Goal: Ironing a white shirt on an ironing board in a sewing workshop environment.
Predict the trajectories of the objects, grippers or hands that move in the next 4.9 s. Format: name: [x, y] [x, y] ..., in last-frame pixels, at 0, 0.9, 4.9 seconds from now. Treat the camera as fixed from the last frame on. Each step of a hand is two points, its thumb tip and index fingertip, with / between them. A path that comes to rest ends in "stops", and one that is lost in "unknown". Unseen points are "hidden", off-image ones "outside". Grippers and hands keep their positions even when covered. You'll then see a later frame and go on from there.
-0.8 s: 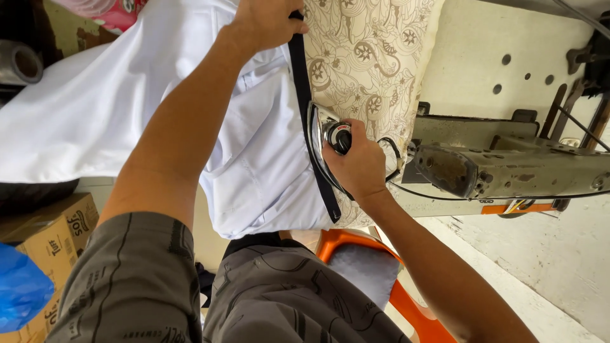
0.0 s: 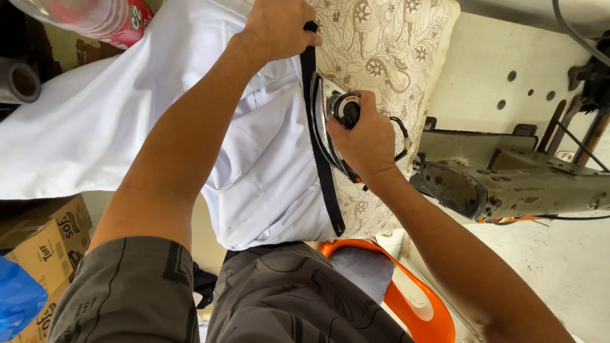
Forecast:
chrome and black clothes iron: [339, 124] [339, 95] [340, 146]
left hand: [322, 42]/[301, 31] [316, 29]/[294, 32] [322, 38]/[315, 36]
right hand: [332, 116]/[352, 100] [329, 85]/[349, 73] [336, 141]/[355, 125]

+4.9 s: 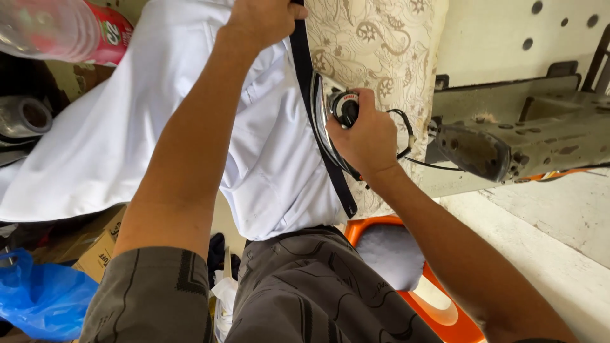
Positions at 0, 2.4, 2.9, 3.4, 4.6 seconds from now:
chrome and black clothes iron: [339, 124] [349, 195] [350, 211] [458, 306] outside
white garment with black band: [243, 131] hidden hidden [240, 160] outside
right hand: [334, 119]/[352, 98] [343, 159]/[357, 135] [333, 183]/[353, 165] [424, 258]/[439, 237] outside

